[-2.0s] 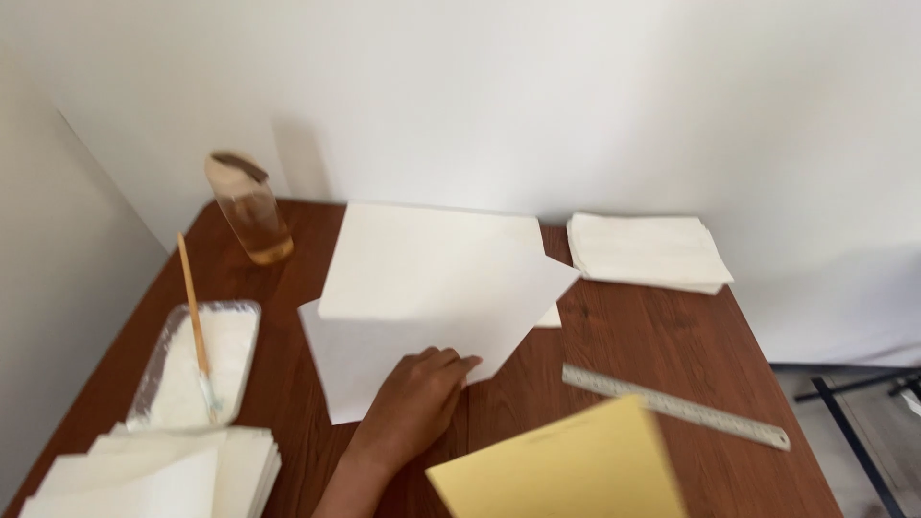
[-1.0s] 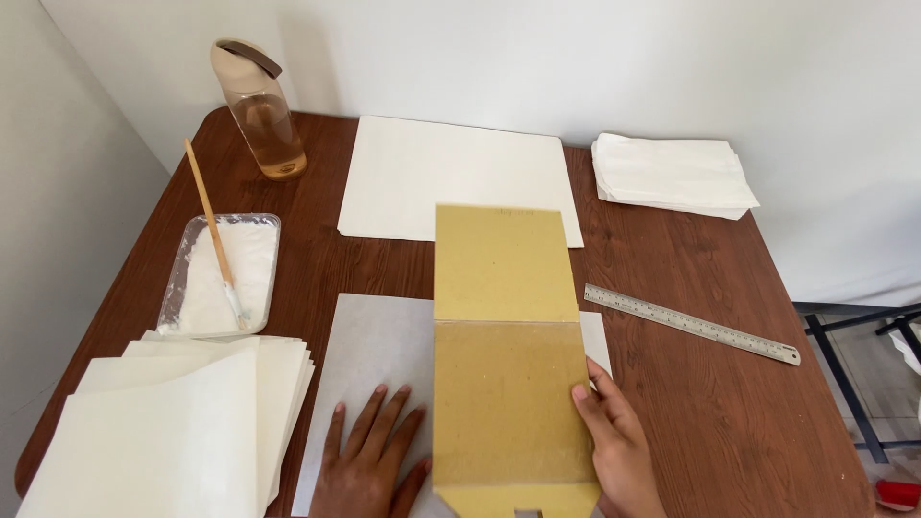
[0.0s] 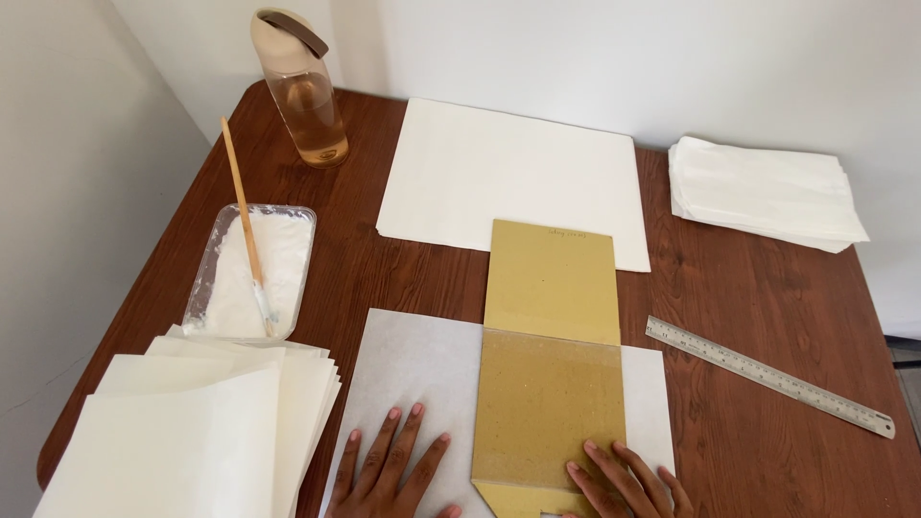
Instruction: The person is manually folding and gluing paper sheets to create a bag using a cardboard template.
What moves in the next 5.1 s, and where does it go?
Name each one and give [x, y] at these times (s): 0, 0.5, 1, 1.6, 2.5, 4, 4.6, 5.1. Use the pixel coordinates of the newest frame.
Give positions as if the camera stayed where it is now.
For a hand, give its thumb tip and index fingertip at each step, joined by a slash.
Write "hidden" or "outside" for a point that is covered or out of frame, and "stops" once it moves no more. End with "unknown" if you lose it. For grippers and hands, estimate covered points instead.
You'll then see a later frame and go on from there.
white paper sheet: [463, 420] [456, 417] [457, 417] [461, 415] [454, 438] [571, 441] [572, 431] [570, 432]
yellow cardboard template: [551, 360] [539, 342] [539, 346] [543, 351] [556, 327] stops
left hand: [464, 503]/[444, 430] [459, 491]/[441, 419] [462, 492]/[444, 417] [462, 493]/[442, 417] outside/[347, 483] [548, 474]/[562, 397] [557, 478]/[564, 396] [569, 466]/[580, 376]
right hand: [563, 499]/[574, 457] [555, 508]/[564, 449] outside/[566, 459] [561, 515]/[565, 463] [577, 509]/[569, 455] [577, 513]/[580, 456] outside/[580, 447] [578, 513]/[582, 466]

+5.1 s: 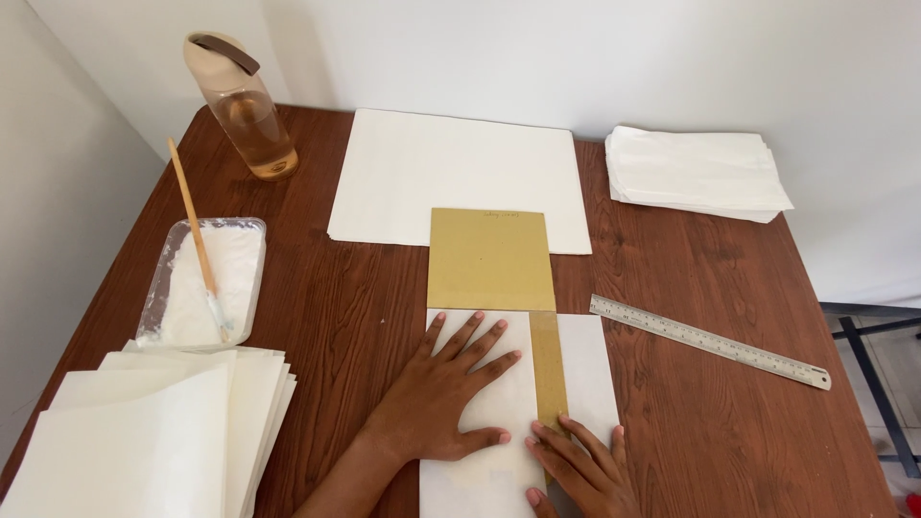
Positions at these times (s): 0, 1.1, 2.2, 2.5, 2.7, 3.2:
white paper sheet: [511, 406] [512, 420] [515, 422] [520, 421] [521, 425] [497, 453]
left hand: [512, 437]/[518, 352] [501, 413]/[514, 352] [504, 411]/[514, 343] [503, 411]/[514, 343] [505, 414]/[514, 345] [487, 453]/[489, 374]
right hand: [530, 485]/[531, 440] outside/[429, 507] outside/[416, 496] outside/[420, 510] outside outside/[541, 475]

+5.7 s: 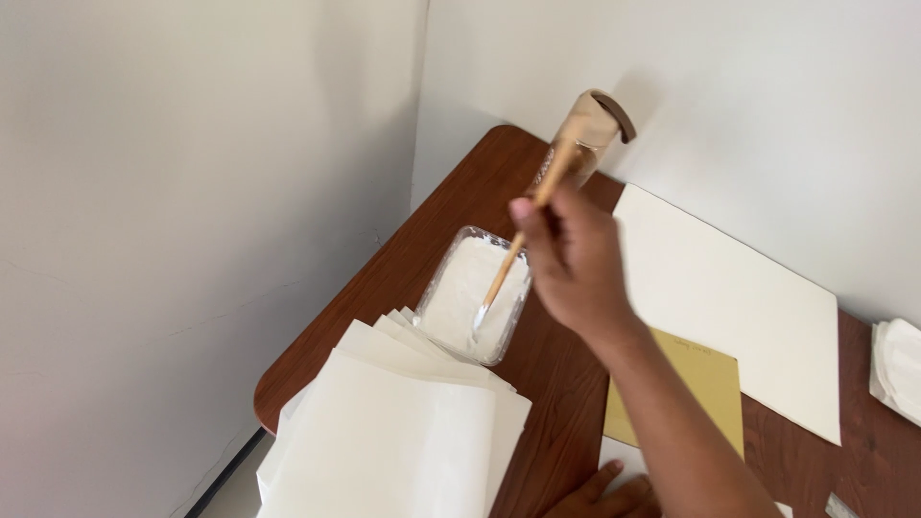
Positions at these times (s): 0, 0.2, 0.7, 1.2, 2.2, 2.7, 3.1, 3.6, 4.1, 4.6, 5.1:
wooden glue brush: [524, 230] [753, 297] outside outside outside outside outside outside outside outside outside
left hand: outside/[669, 510] outside outside outside/[711, 509] outside/[711, 503] outside/[706, 499] outside/[708, 501] outside/[704, 499] outside/[710, 501] outside/[705, 500] outside/[702, 500]
right hand: [518, 204]/[524, 225] [765, 273]/[754, 288] outside outside outside outside outside/[903, 498] outside outside outside outside

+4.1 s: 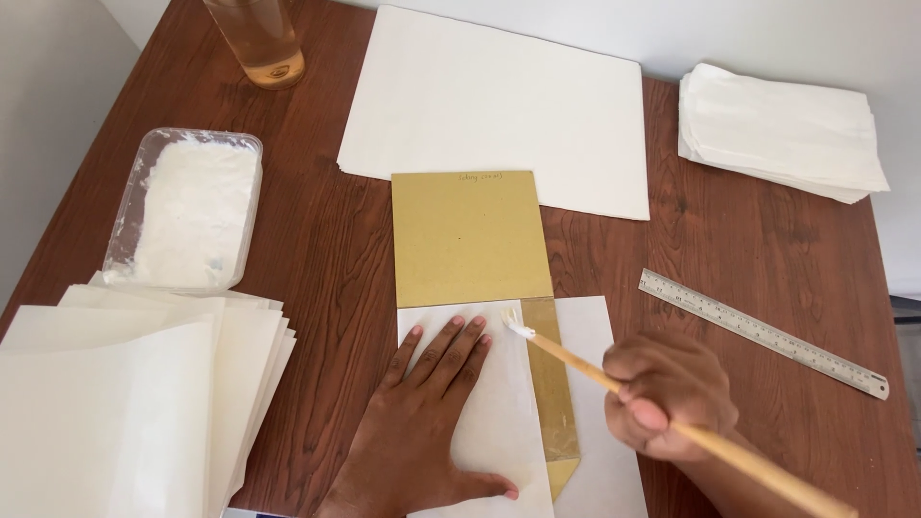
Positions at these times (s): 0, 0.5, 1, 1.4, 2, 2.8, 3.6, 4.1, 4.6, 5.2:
wooden glue brush: [676, 420] [728, 474] [683, 331] [615, 467] [722, 435] [695, 414] [666, 478] [705, 471] [655, 349] [649, 499]
right hand: [650, 422]/[630, 404] [731, 444]/[743, 477] [659, 310]/[643, 303] [635, 497]/[636, 488] [696, 402]/[703, 416] [662, 400]/[659, 388] [687, 508]/[659, 481] [727, 493]/[684, 475] [667, 302]/[650, 353] outside/[654, 503]

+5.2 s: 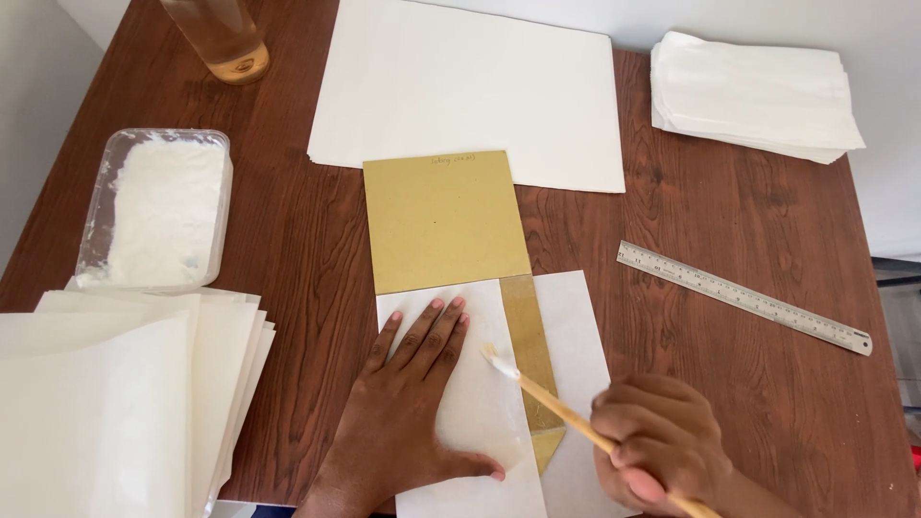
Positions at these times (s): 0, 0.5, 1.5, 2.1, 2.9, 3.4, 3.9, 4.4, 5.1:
wooden glue brush: [626, 459] [719, 420] [717, 431] [671, 408] [669, 346] outside [738, 461] [791, 327] [295, 178]
left hand: [508, 480]/[463, 315] [505, 478]/[462, 315] [508, 477]/[466, 315] [508, 478]/[468, 315] [507, 479]/[468, 315] [506, 478]/[462, 313] [506, 474]/[465, 314] [495, 454]/[459, 323] [444, 361]/[443, 365]
right hand: [648, 492]/[634, 465] [760, 427]/[728, 417] [696, 414]/[685, 430] [657, 389]/[661, 424] [667, 318]/[642, 352] [623, 500]/outside [755, 460]/[715, 476] [844, 341]/[845, 370] [270, 189]/[280, 184]

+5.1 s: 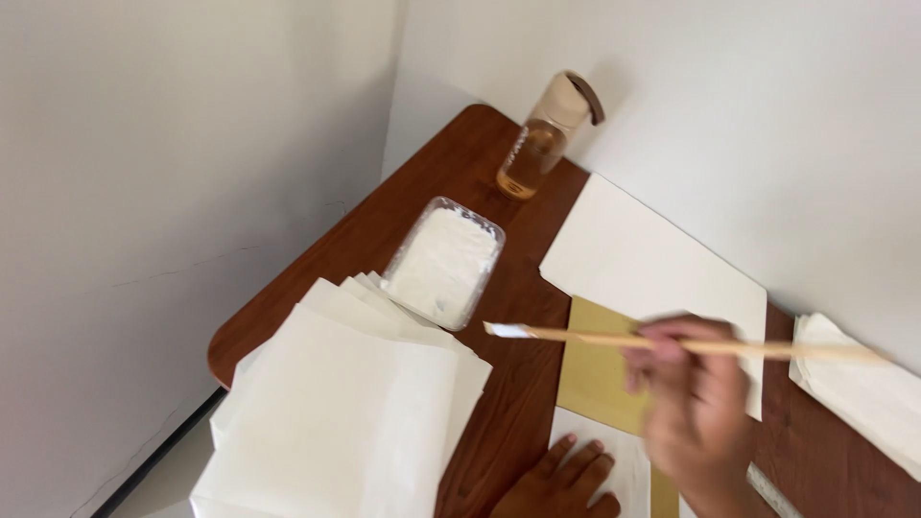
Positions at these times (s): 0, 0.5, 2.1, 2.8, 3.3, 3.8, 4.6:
wooden glue brush: [684, 345] [546, 269] hidden hidden outside outside [481, 244]
left hand: [609, 497]/[600, 500] [603, 494]/[612, 477] outside/[645, 491] outside/[644, 493] outside/[645, 494] outside/[634, 492] outside/[614, 489]
right hand: [667, 344]/[652, 336] [531, 268]/[528, 269] unknown

